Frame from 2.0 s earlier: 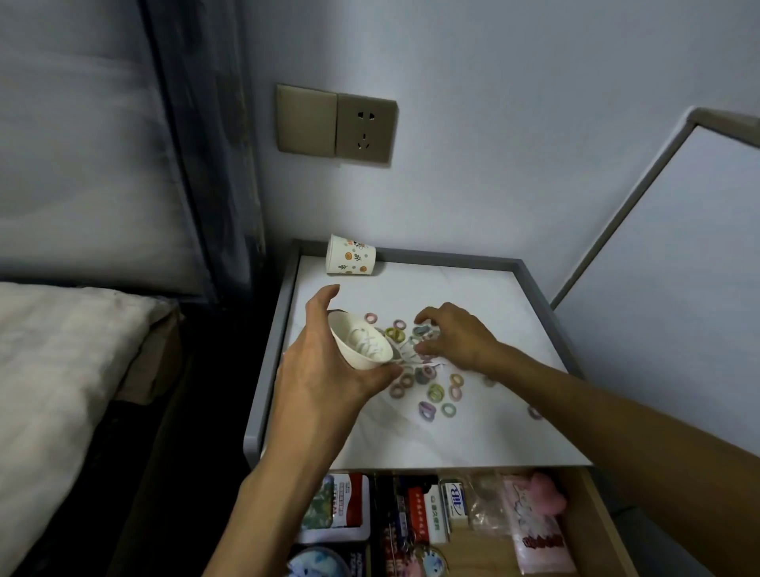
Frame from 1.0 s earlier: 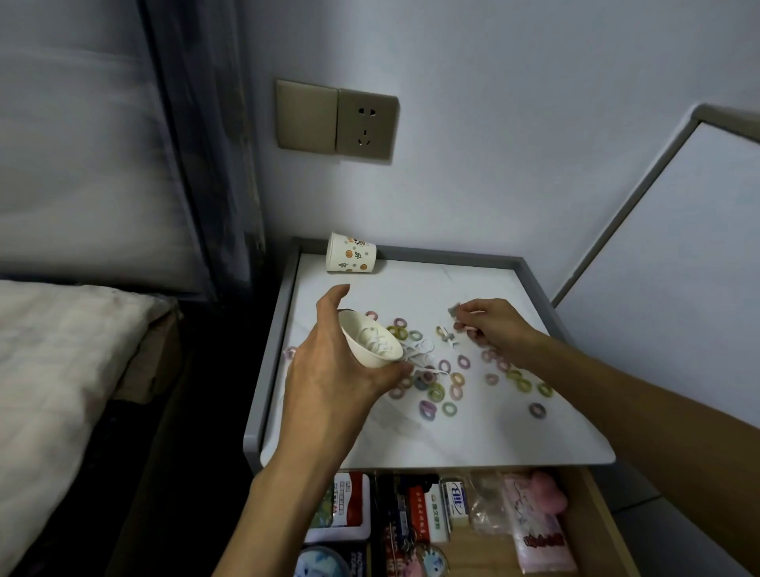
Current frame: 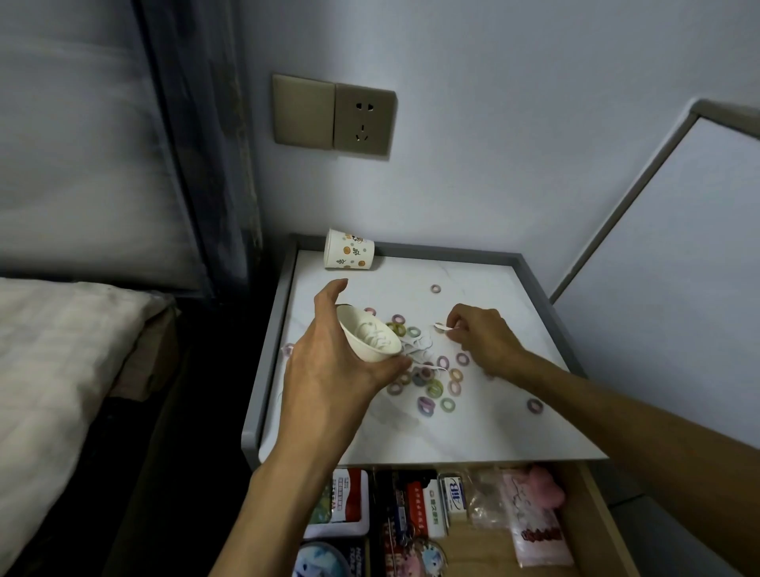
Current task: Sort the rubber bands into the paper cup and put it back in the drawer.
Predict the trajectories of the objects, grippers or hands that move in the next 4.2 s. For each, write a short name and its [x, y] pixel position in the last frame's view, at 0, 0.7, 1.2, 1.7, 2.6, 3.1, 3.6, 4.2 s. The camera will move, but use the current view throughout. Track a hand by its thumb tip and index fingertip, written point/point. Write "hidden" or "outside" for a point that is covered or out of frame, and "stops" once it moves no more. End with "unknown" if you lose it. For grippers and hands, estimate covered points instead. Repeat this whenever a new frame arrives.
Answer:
paper cup of floss picks: [368, 334] [358, 333] [355, 333] [355, 330] [376, 336] [356, 330] [346, 328] [344, 324]
white floss picks: [444, 327] [452, 313] [394, 338] [409, 327] hidden hidden hidden hidden
left hand: [415, 362]/[348, 276] [405, 356]/[340, 273] [401, 356]/[337, 273] [402, 354]/[337, 270] [423, 362]/[358, 273] [405, 351]/[338, 269] [393, 349]/[327, 267] [395, 341]/[326, 260]
right hand: [452, 331]/[451, 329] [441, 324]/[437, 323] [401, 344]/[409, 342] [417, 325]/[417, 321] [409, 306]/[401, 301] [408, 353]/[411, 349] [417, 329]/[420, 327] [415, 360]/[419, 354]

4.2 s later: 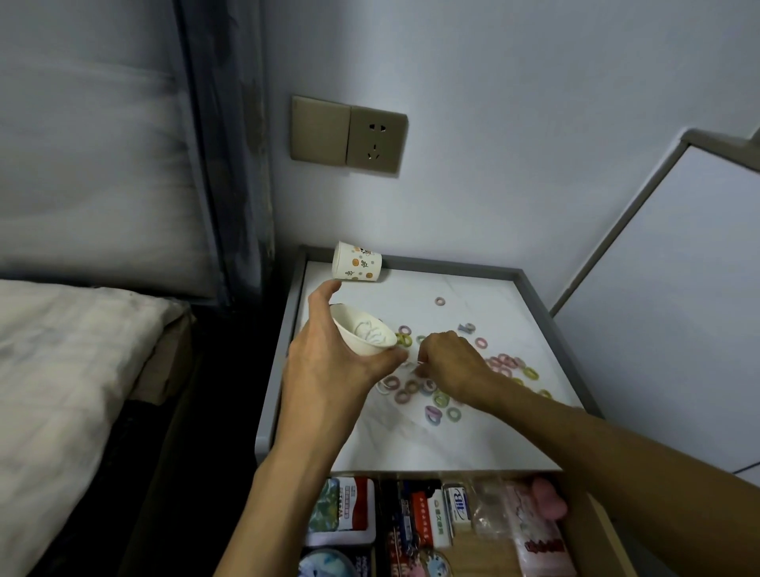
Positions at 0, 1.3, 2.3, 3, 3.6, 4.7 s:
paper cup of floss picks: [362, 332] [346, 335] [313, 332] [313, 333] [360, 335] [366, 337]
white floss picks: hidden [434, 332] [371, 359] [387, 357] [446, 337] [447, 347]
left hand: [411, 350]/[345, 272] [395, 357]/[330, 274] [365, 350]/[293, 274] [365, 350]/[292, 273] [407, 351]/[341, 277] [411, 353]/[348, 280]
right hand: [421, 370]/[425, 365] [439, 337]/[425, 330] [371, 363]/[373, 357] [396, 365]/[411, 367] [458, 338]/[442, 330] [454, 343]/[447, 336]

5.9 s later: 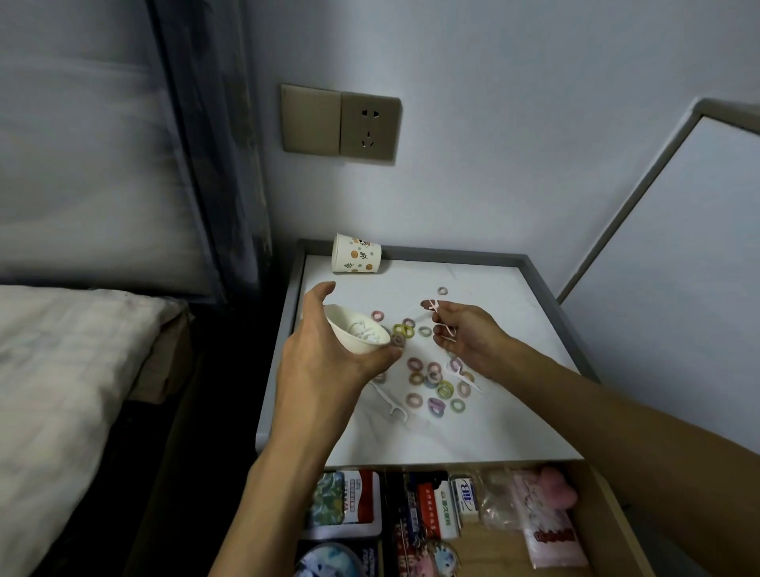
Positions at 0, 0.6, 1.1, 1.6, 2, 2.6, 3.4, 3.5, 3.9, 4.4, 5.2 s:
paper cup of floss picks: [356, 331] [360, 331] [361, 332] [398, 368] [399, 366] [395, 351] [378, 349] [369, 346] [363, 330] [337, 323] [277, 324]
white floss picks: [439, 316] [449, 296] [414, 286] [405, 302] [410, 301] [392, 278] hidden hidden hidden hidden hidden
white floss pick: [464, 376] [464, 376] [464, 376] [464, 376] [464, 376] [464, 376] [464, 376] [464, 376] [459, 363] [454, 353] hidden
left hand: [405, 347]/[338, 275] [407, 348]/[341, 276] [408, 354]/[348, 278] [436, 410]/[412, 324] [438, 409]/[410, 320] [438, 393]/[402, 291] [427, 377]/[368, 282] [420, 371]/[369, 284] [410, 357]/[344, 271] [386, 341]/[314, 267] [328, 333]/[251, 268]
right hand: [439, 310]/[424, 308] [440, 287]/[429, 296] [419, 293]/[402, 293] [405, 308]/[406, 318] [410, 306]/[402, 308] [392, 279]/[381, 275] [380, 341]/[361, 338] [378, 340]/[351, 321] [449, 361]/[450, 349] [452, 359]/[454, 349] [372, 398]/[377, 393]

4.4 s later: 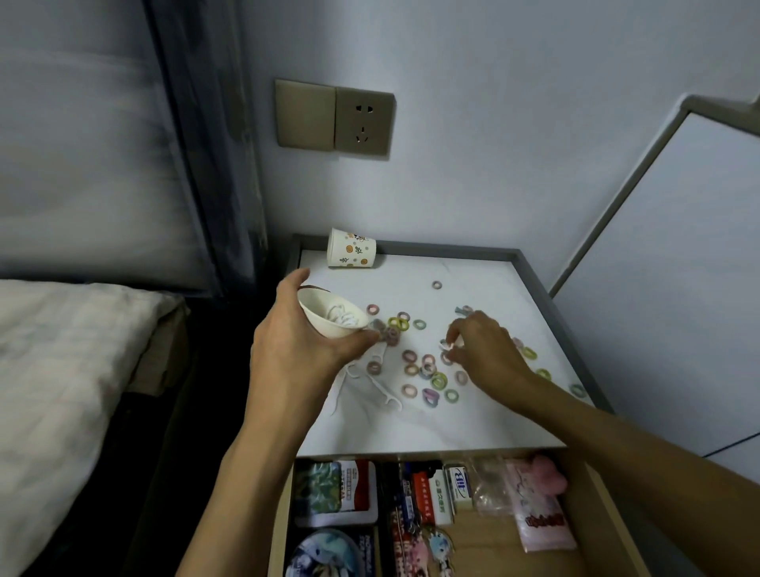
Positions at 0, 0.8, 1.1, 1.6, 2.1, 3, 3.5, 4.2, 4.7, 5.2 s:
paper cup of floss picks: [332, 314] [274, 315] [257, 317] [254, 319] [280, 326] [273, 312] [285, 309] [258, 310] [251, 310] [259, 310]
white floss pick: [448, 345] hidden hidden hidden [300, 294] hidden hidden hidden hidden hidden
white floss pick: [386, 394] hidden hidden hidden [303, 292] hidden hidden hidden hidden hidden
white floss pick: [336, 396] [336, 396] [336, 396] [332, 405] [312, 289] hidden hidden hidden hidden hidden
white floss picks: hidden hidden hidden hidden hidden [385, 329] [412, 313] hidden hidden [372, 353]
left hand: [381, 331]/[309, 260] [324, 324]/[247, 260] [311, 324]/[231, 262] [306, 329]/[226, 265] [330, 347]/[256, 265] [325, 329]/[252, 254] [340, 324]/[265, 256] [310, 320]/[233, 260] [304, 316]/[224, 258] [313, 317]/[231, 259]
right hand: [445, 351]/[447, 341] [367, 389]/[372, 384] [344, 395]/[326, 382] [355, 397]/[348, 394] [312, 290]/[307, 286] [377, 335]/[380, 330] [399, 323]/[401, 313] [365, 318]/[364, 316] [363, 330]/[354, 326] [384, 342]/[377, 344]

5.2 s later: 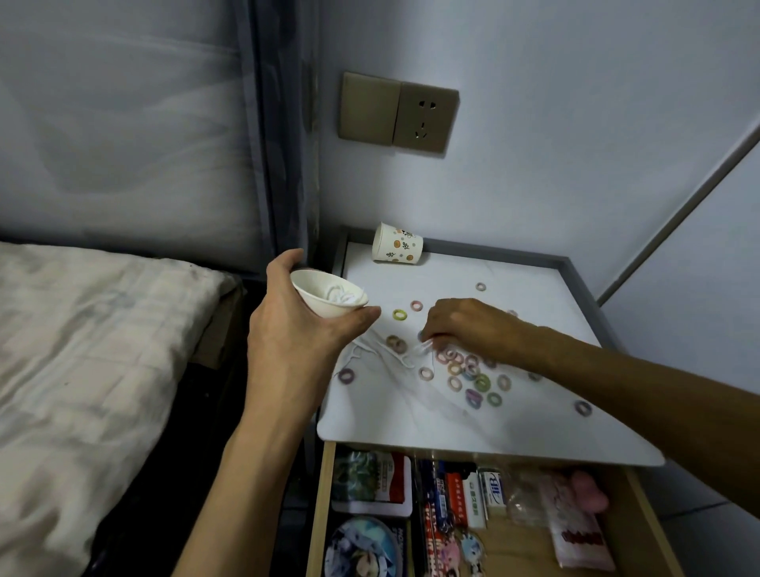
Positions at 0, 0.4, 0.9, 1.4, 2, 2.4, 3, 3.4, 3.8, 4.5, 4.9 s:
paper cup of floss picks: [328, 295] [333, 299] [347, 302] [375, 314] [308, 287] [298, 288] [285, 288] [293, 288] [295, 287] [337, 308] [417, 331]
white floss picks: [418, 349] [430, 356] [454, 330] [391, 294] hidden hidden hidden hidden hidden hidden hidden
white floss picks: hidden hidden hidden hidden [359, 344] [359, 344] [354, 342] [385, 327] [368, 337] [390, 271] hidden
left hand: [380, 306]/[304, 243] [383, 311]/[310, 246] [391, 318]/[327, 251] [418, 344]/[354, 251] [357, 300]/[274, 240] [350, 297]/[268, 243] [340, 292]/[256, 241] [347, 293]/[265, 242] [348, 292]/[266, 241] [383, 335]/[326, 254] [461, 366]/[414, 270]
right hand: [431, 339]/[423, 340] [436, 354]/[431, 351] [459, 323]/[459, 325] [398, 292]/[380, 289] [386, 342]/[386, 336] [417, 344]/[406, 340] [364, 338]/[369, 338] [397, 326]/[396, 319] [370, 338]/[363, 332] [399, 276]/[387, 270] [412, 324]/[391, 314]

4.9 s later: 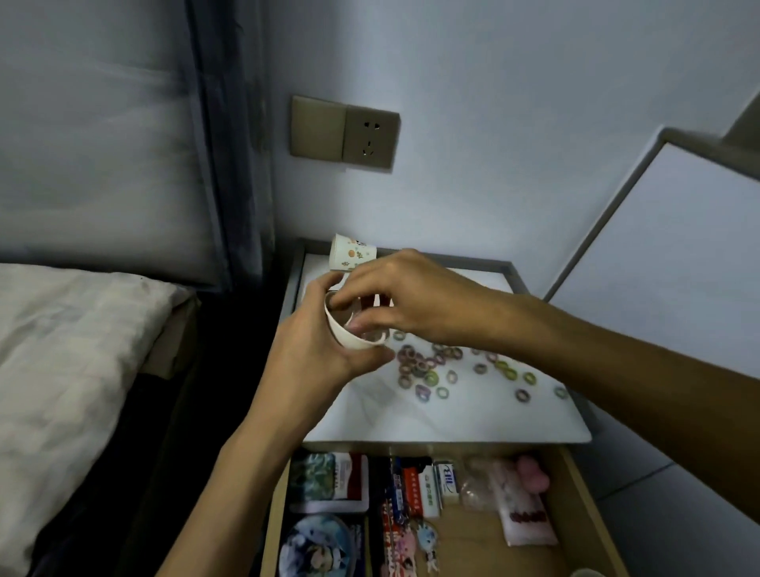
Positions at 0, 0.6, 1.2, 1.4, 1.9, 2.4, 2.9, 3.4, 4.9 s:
paper cup of floss picks: [353, 325] [489, 441] [518, 566] outside outside stops
empty paper cup with orange print: [353, 252] [353, 252] [353, 252] [353, 252] [353, 252] [353, 252] [340, 255] [365, 275] [455, 390]
left hand: [396, 355]/[352, 272] [568, 513]/[503, 398] [493, 548]/[514, 564] outside [512, 570]/[511, 555] [387, 370]/[392, 362] [290, 317]/[292, 307] [367, 311]/[311, 292] [498, 412]/[448, 346]
right hand: [351, 320]/[331, 312] [510, 438]/[497, 449] [541, 492]/[539, 498] [546, 490]/[541, 489] [540, 495]/[530, 485] [444, 402]/[427, 386] [345, 276]/[340, 231] [350, 284]/[367, 253] [516, 358]/[513, 354]

